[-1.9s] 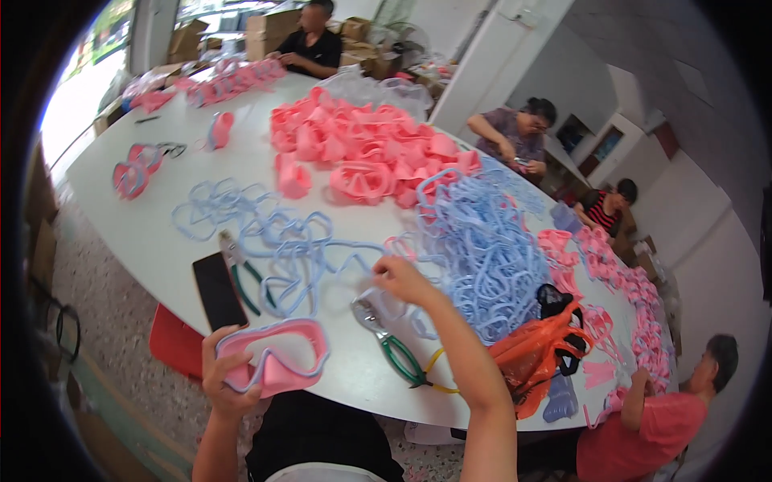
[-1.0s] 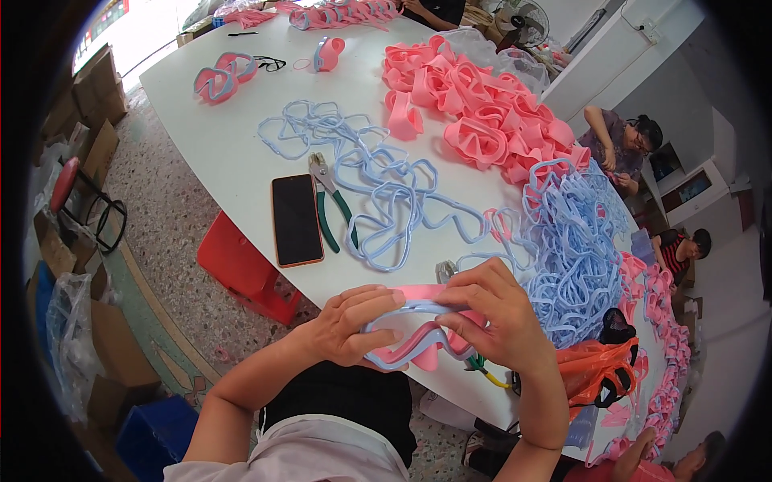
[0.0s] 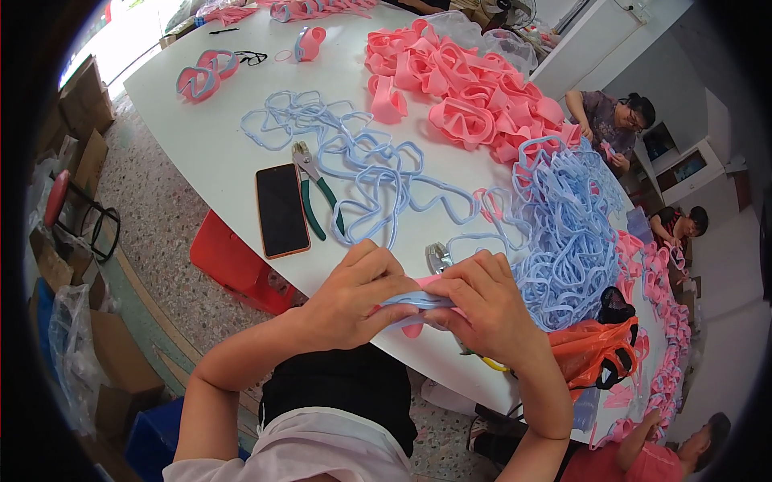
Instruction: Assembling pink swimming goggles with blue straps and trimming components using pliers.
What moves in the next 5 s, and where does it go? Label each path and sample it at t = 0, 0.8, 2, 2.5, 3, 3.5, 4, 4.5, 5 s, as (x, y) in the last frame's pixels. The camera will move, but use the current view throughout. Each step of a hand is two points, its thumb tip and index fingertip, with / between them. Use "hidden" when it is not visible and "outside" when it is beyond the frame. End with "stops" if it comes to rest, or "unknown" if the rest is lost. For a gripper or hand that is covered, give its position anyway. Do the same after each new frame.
pink goggle mask body: (416, 306) (427, 282) (430, 266) (438, 291) (438, 299) (429, 279) (434, 292) (434, 274) (453, 274)
light blue goggle frame: (416, 304) (425, 294) (433, 260) (439, 288) (437, 291) (423, 284) (428, 297) (428, 278) (446, 288)
left hand: (407, 311)/(415, 286) (396, 299)/(404, 278) (412, 267)/(407, 249) (439, 297)/(452, 271) (438, 285)/(451, 264) (415, 244)/(413, 232) (425, 266)/(426, 248) (407, 258)/(403, 241) (436, 288)/(452, 269)
right hand: (436, 315)/(439, 289) (456, 303)/(461, 274) (460, 284)/(475, 263) (452, 301)/(461, 282) (455, 282)/(462, 267) (478, 278)/(477, 246) (457, 299)/(467, 288) (451, 299)/(465, 281) (452, 295)/(462, 285)

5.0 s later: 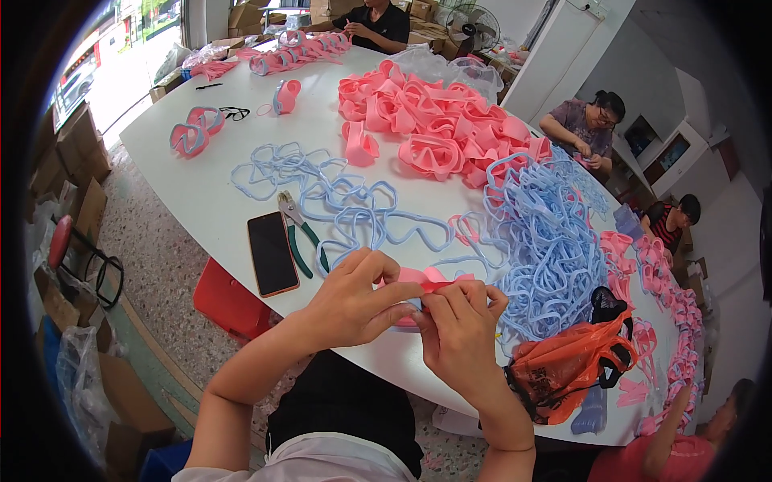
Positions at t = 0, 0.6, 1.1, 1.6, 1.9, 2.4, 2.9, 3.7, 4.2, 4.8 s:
pink goggle mask body: (416, 293) (418, 294) (415, 288) (422, 285) (421, 283) (428, 278) (410, 279) (408, 282) (409, 289) (416, 298)
light blue goggle frame: (411, 306) (417, 312) (423, 315) (427, 309) (426, 306) (434, 290) (414, 285) (411, 298) (410, 294) (416, 298)
left hand: (402, 307)/(412, 287) (395, 310)/(408, 295) (416, 310)/(414, 298) (411, 308)/(409, 297) (414, 303)/(413, 288) (412, 296)/(415, 283) (397, 294)/(395, 280) (390, 303)/(390, 290) (397, 302)/(395, 287) (415, 306)/(405, 287)
right hand: (420, 312)/(425, 301) (443, 316)/(441, 299) (433, 310)/(436, 298) (437, 308)/(436, 290) (434, 299)/(433, 286) (444, 304)/(452, 277) (441, 303)/(448, 273) (424, 313)/(432, 297) stops

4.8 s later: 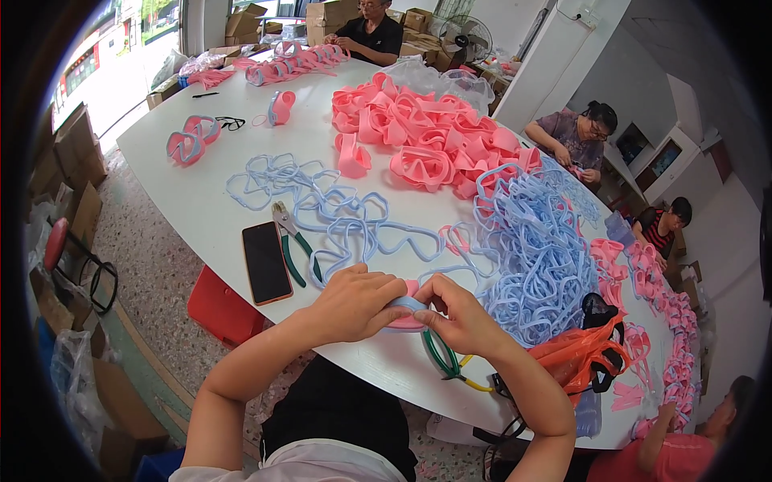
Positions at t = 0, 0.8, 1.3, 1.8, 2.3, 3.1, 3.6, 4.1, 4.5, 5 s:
pink goggle mask body: (408, 306) (401, 295) (412, 307) (412, 308) (409, 317) (365, 291) (332, 296) (342, 314) (350, 321) (331, 232)
light blue goggle frame: (408, 306) (401, 293) (406, 299) (404, 312) (402, 311) (365, 288) (332, 292) (342, 312) (350, 320) (331, 230)
green-handled slip-joint pliers: (437, 346) (437, 346) (437, 346) (437, 346) (437, 346) (430, 339) (436, 266) (387, 270) (395, 279) (384, 290)
left hand: (407, 314)/(397, 296) (404, 281)/(390, 278) (406, 298)/(408, 261) (402, 323)/(411, 300) (405, 311)/(405, 293) (333, 241)/(329, 247) (316, 248)/(311, 251) (344, 266)/(335, 264) (357, 281)/(350, 276) (286, 219)/(285, 225)
right hand: (417, 315)/(423, 303) (424, 289)/(432, 268) (429, 307)/(433, 289) (420, 321)/(425, 304) (417, 309)/(420, 293) (427, 350)/(443, 329) (462, 305)/(455, 289) (445, 278)/(443, 264) (444, 273)/(450, 268) (435, 321)/(417, 301)

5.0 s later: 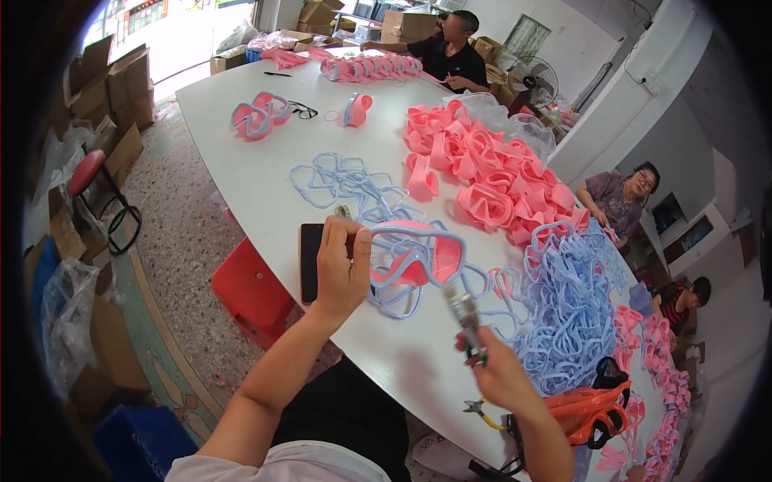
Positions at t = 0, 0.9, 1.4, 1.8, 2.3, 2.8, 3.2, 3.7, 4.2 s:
pink goggle mask body: (410, 255) (429, 258) (406, 250) (429, 272) (448, 308) (453, 325) (470, 299) (467, 293) (466, 288)
light blue goggle frame: (410, 253) (431, 257) (404, 246) (430, 269) (449, 302) (454, 321) (468, 298) (461, 292) (460, 288)
green-handled slip-joint pliers: (468, 325) (451, 313) (449, 351) (474, 369) stops
left hand: (369, 231)/(363, 236) (393, 253)/(380, 253) (355, 237)/(354, 250) (378, 259)/(376, 269) (398, 279)/(394, 287) (421, 278)/(414, 280) (464, 334)/(472, 309) (457, 330)/(461, 325) (456, 326)/(457, 320)
right hand: (478, 356)/(466, 335) (462, 338)/(460, 327) (456, 369)/(466, 357) (444, 337)/(455, 324) (457, 340)/(450, 322) (504, 332)/(501, 309) (507, 325)/(510, 323) (494, 334)/(506, 327) (490, 334)/(504, 328)

